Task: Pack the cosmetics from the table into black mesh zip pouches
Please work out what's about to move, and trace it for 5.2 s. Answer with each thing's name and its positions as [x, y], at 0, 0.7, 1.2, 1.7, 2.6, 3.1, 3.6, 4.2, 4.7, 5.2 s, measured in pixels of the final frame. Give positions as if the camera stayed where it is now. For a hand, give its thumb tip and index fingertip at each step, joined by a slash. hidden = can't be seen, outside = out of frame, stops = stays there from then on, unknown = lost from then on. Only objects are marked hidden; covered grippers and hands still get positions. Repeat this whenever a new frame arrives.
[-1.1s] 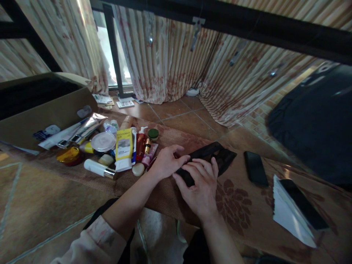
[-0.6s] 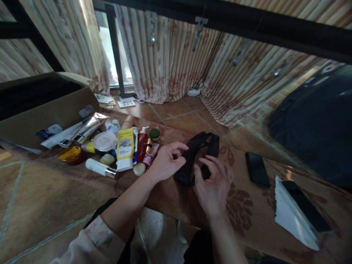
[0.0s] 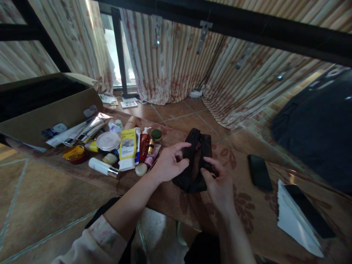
black mesh zip pouch: [195, 161] [189, 165] [189, 166] [188, 166] [185, 166] [184, 170] [183, 165] [182, 159] [187, 164] [186, 165]
round pink jar: [108, 142] [108, 142] [108, 142] [110, 141] [161, 143] [180, 146] [190, 149] [182, 152] [183, 154] [184, 157]
left hand: [188, 161]/[192, 146] [181, 155]/[185, 145] [144, 140]/[146, 128] [115, 150]/[115, 132] [152, 132]/[171, 138] [186, 148]/[183, 136] [193, 144]/[190, 141] [187, 156]/[186, 151] [194, 155]/[198, 157] [186, 144]/[190, 140]

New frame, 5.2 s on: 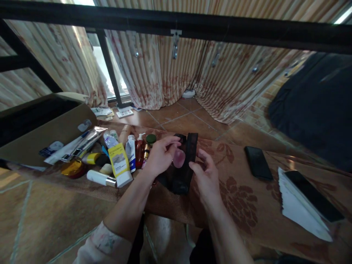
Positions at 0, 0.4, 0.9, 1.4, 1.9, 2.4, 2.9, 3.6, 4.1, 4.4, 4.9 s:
round pink jar: [178, 158] [182, 160] [183, 161] [184, 161] [175, 159] stops
yellow tube with white cap: [120, 164] [120, 164] [120, 164] [120, 164] [120, 164] [120, 164] [118, 161] [115, 158] [135, 154] [142, 153] [148, 155]
left hand: [178, 145]/[182, 140] [176, 145]/[168, 133] [187, 158]/[183, 145] [186, 159]/[183, 146] [155, 133]/[159, 132] [127, 130]/[130, 128] [117, 132]/[117, 130] [144, 141]/[147, 140] [120, 131]/[122, 130] [125, 133]/[126, 132] [147, 141]/[149, 140]
right hand: [191, 162]/[197, 150] [198, 165]/[202, 150] [197, 157]/[201, 151] [202, 158]/[207, 151] [166, 183]/[160, 177] [134, 195]/[130, 182] [123, 187]/[120, 175] [124, 183]/[123, 172] [130, 174]/[131, 159] [137, 168]/[141, 158] [141, 172]/[137, 166]

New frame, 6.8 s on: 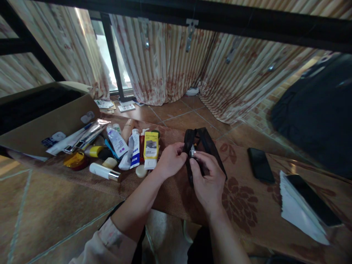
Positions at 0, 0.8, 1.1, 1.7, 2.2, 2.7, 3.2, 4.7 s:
left hand: [184, 155]/[192, 150] [185, 156]/[187, 142] [184, 156]/[187, 142] [190, 161]/[190, 145] [185, 163]/[188, 149] [185, 163]/[189, 150] [185, 163]/[191, 151] [194, 156]/[189, 148]
right hand: [195, 161]/[193, 155] [220, 155]/[219, 151] [233, 155]/[235, 152] [197, 161]/[193, 152] [192, 154]/[199, 142] [197, 157]/[193, 149] [193, 155]/[199, 142] [197, 153]/[197, 149]

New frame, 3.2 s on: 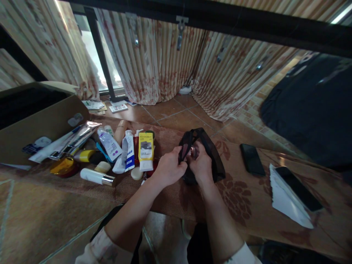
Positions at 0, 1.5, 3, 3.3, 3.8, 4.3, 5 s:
left hand: [181, 163]/[186, 150] [189, 156]/[184, 147] [186, 153]/[184, 148] [186, 153]/[184, 148] [187, 153]/[184, 149] [189, 155]/[185, 149] [186, 155]/[185, 150]
right hand: [188, 154]/[194, 141] [192, 153]/[192, 148] [190, 153]/[189, 149] stops

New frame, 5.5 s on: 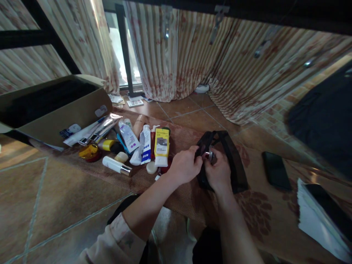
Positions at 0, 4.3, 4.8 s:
black mesh zip pouch: [221, 159] [212, 157] [212, 156]
left hand: [200, 158]/[201, 151] [234, 187]/[221, 162] [233, 186]/[221, 164]

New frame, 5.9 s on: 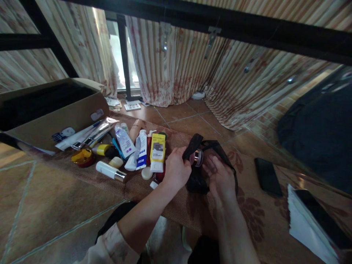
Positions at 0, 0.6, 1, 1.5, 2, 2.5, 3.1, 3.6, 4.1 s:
black mesh zip pouch: [208, 162] [212, 163] [213, 163] [217, 163] [233, 167] [233, 167] [233, 167] [226, 169] [227, 167]
yellow tube with white cap: [157, 152] [157, 152] [159, 142] [175, 141] [202, 136] [217, 144] [223, 144] [216, 143] [209, 143]
left hand: [185, 161]/[192, 153] [187, 149]/[182, 142] [171, 160]/[165, 143] [178, 146]/[174, 133] [206, 148]/[193, 128] [193, 140]/[192, 135] [194, 151]/[194, 143] [192, 154]/[197, 147] [190, 155]/[199, 158]
right hand: [213, 157]/[214, 154] [205, 159]/[204, 155] [206, 158]/[203, 156] [207, 158]/[202, 155] [197, 163]/[198, 153] [205, 161]/[204, 152] [206, 160]/[207, 153] [204, 159]/[204, 154] [200, 162]/[200, 157]

